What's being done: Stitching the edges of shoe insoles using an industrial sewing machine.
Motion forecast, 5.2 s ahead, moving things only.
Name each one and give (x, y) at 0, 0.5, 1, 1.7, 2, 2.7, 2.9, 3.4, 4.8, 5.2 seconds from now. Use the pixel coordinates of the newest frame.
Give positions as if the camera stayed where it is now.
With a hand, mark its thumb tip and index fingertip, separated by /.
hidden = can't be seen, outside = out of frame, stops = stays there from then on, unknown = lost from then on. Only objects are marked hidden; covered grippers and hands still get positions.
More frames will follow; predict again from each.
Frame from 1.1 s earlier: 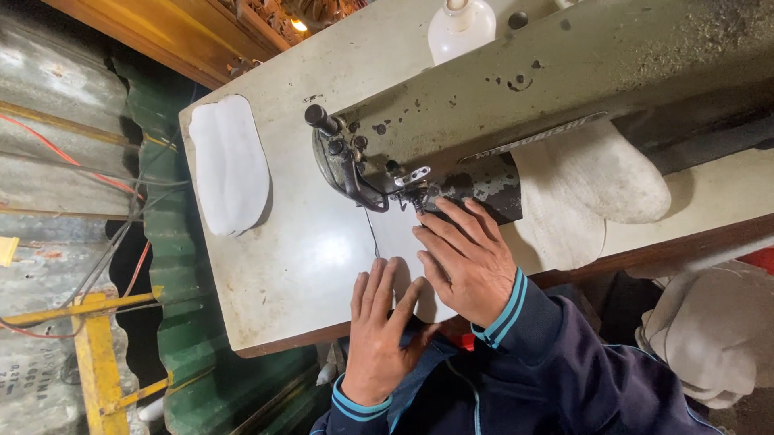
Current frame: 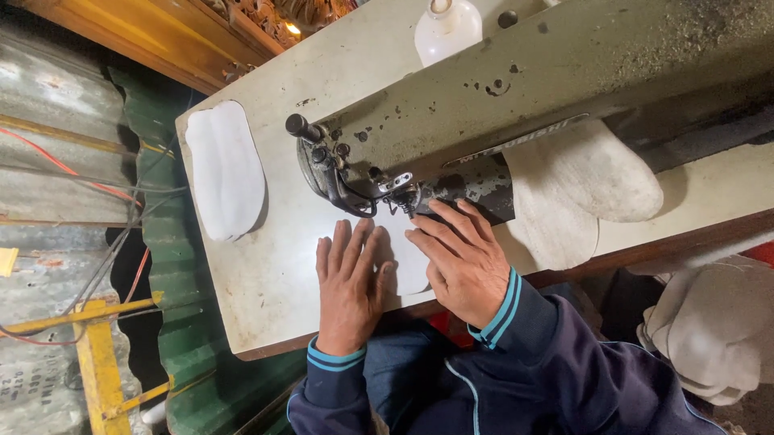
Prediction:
white shoe insole: (394, 230) (388, 221) (387, 215) (381, 204) (369, 172) (358, 160) (354, 160) (329, 191) (365, 245) (378, 254)
left hand: (392, 264)/(381, 230) (389, 261)/(371, 227) (397, 265)/(375, 227) (386, 256)/(374, 224) (380, 245)/(368, 214) (365, 221)/(368, 205) (365, 220)/(369, 206) (373, 236)/(373, 213) (377, 288)/(349, 256) (403, 316)/(382, 284)
right hand: (433, 251)/(406, 233) (420, 250)/(409, 239) (416, 249)/(406, 239) (412, 250)/(406, 234) (409, 254)/(403, 231) stops

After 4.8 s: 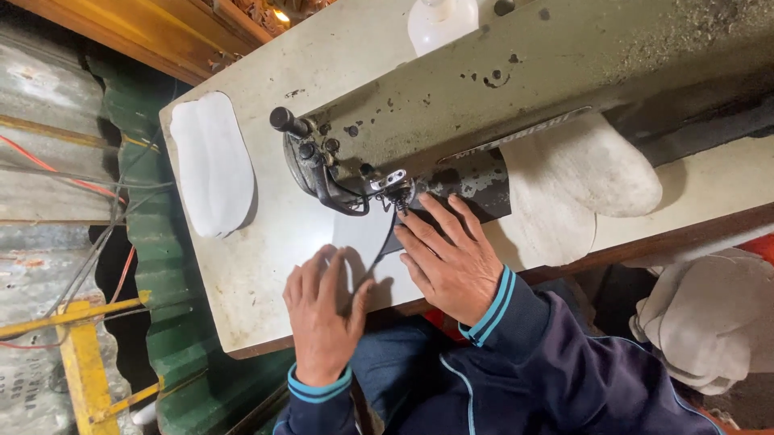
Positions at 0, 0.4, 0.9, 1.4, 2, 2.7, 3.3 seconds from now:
white shoe insole: (358, 242) (371, 252) (376, 251) (384, 250) (383, 240) (378, 235) (376, 231)
white shoe insole: hidden hidden hidden hidden hidden (688, 301) (703, 327)
left hand: (370, 286)/(341, 253) (397, 314)/(376, 282) (409, 326)/(385, 282) (412, 320)/(389, 280) (409, 306)/(388, 270) (402, 292)/(382, 252) (395, 275)/(375, 242)
right hand: (403, 256)/(399, 228) (406, 254)/(400, 230) (412, 291)/(394, 270) (529, 303)/(520, 288) (626, 326)/(629, 314) (671, 325)/(703, 327) (738, 335)/(739, 324)

